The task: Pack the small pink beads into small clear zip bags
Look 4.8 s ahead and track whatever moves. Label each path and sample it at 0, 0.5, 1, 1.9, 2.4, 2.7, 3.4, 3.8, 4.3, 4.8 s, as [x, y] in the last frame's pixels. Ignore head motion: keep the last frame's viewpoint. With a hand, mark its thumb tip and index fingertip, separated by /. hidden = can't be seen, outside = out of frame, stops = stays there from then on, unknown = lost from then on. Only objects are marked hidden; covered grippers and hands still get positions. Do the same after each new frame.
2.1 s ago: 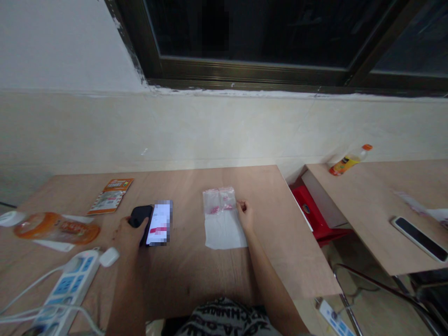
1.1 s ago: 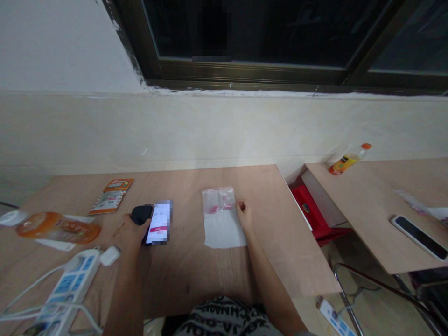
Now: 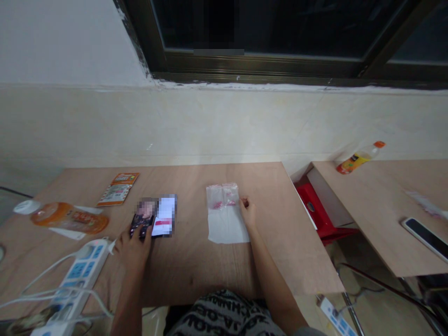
left hand: [149, 229]/[141, 227] [149, 229]/[141, 226] [149, 229]/[141, 227] [151, 220]/[139, 216] [154, 211]/[139, 204] [155, 211]/[138, 204] [153, 213]/[135, 210] [153, 213]/[135, 211] [154, 206]/[139, 203] [204, 205]/[203, 202]

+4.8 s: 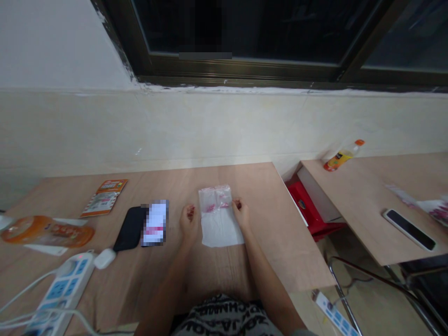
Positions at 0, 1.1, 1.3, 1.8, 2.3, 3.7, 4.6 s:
small clear zip bag: [206, 201] [206, 201] [206, 201] [206, 201] [208, 200] [220, 222] [223, 222]
left hand: [197, 209]/[196, 206] [133, 219]/[120, 214] [133, 219]/[119, 215] [189, 201]/[189, 199] [201, 192]/[202, 192] [224, 215]/[223, 215] [223, 216]/[223, 220]
right hand: [233, 202]/[232, 204] [233, 203]/[232, 204] [233, 202]/[232, 204] [233, 202]/[232, 204] [233, 202]/[232, 203] [224, 215]/[222, 219] [226, 219]/[227, 225]

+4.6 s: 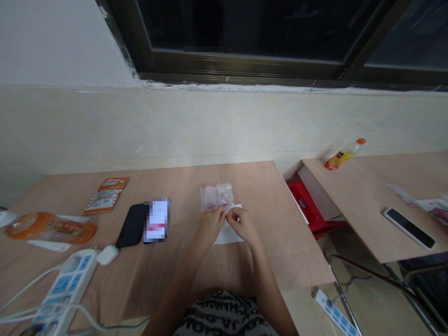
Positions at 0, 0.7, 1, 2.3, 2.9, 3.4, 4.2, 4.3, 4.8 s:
small clear zip bag: [224, 219] [225, 218] [222, 218] [224, 214] [227, 216] [226, 217] [223, 218] [220, 218] [211, 216]
left hand: [224, 213]/[224, 218] [220, 215]/[221, 217] [228, 226]/[223, 203] [218, 223]/[219, 202] [222, 222]/[223, 209] [219, 216]/[223, 212] [222, 218]/[223, 211] [219, 217]/[220, 212] [208, 211]/[209, 209]
right hand: [227, 216]/[228, 223] [233, 211]/[233, 216] [228, 217]/[227, 221] [236, 205]/[227, 207] [235, 206]/[232, 210] [232, 207]/[234, 214] unknown

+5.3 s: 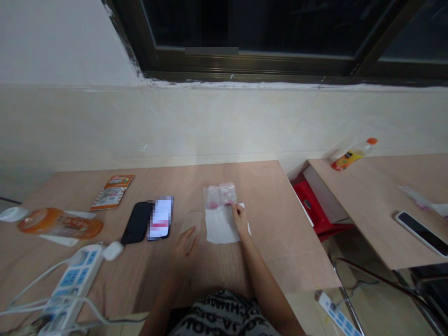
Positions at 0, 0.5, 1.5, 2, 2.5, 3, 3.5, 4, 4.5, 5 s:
small clear zip bag: [211, 197] [211, 197] [211, 197] [211, 198] [223, 213] [226, 217] stops
left hand: [196, 238]/[195, 229] [202, 223]/[203, 219] [207, 201]/[203, 194] [206, 200]/[205, 198] [218, 211]/[220, 213] [226, 223]/[224, 217] [224, 217]/[223, 226] [221, 216]/[221, 220] [236, 235]/[230, 206] [230, 224]/[231, 209]
right hand: [232, 203]/[234, 216] [230, 204]/[234, 216] [225, 209]/[228, 218] [229, 206]/[230, 215] [233, 202]/[232, 213] [230, 207]/[230, 213] [226, 216]/[227, 220] [234, 213]/[234, 217] [234, 217]/[233, 220] [220, 223]/[221, 220]

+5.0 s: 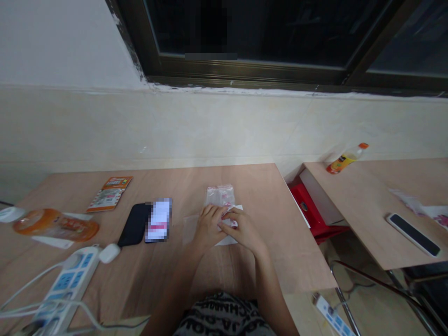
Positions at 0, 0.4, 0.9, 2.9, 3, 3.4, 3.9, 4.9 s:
small clear zip bag: [225, 219] [223, 218] [224, 218] [217, 215] [216, 215] [202, 217] [218, 215] [217, 214]
left hand: [229, 226]/[229, 210] [231, 232]/[221, 205] [219, 219]/[216, 214] [212, 213]/[207, 203] [210, 213]/[206, 204] [196, 220]/[193, 218] [212, 216]/[209, 214] [210, 219]/[210, 217]
right hand: [219, 224]/[220, 222] [226, 216]/[225, 223] [234, 208]/[234, 218] [231, 208]/[232, 219] [233, 208]/[233, 219] [242, 202]/[238, 214] [231, 205]/[229, 218] unknown

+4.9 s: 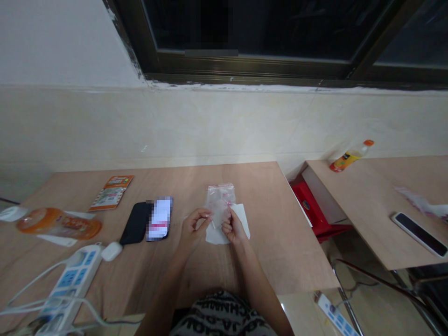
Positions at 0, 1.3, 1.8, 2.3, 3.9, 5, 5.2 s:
small clear zip bag: [218, 213] [195, 210] [191, 226] stops
small clear zip bag: hidden [214, 197] [214, 197] [214, 197] [215, 198] [224, 218] [224, 219]
left hand: [210, 218]/[210, 216] [188, 219]/[191, 215] [194, 248]/[192, 237] [202, 233]/[203, 228] [209, 198]/[208, 199] [226, 213]/[226, 217] [226, 215]/[227, 220]

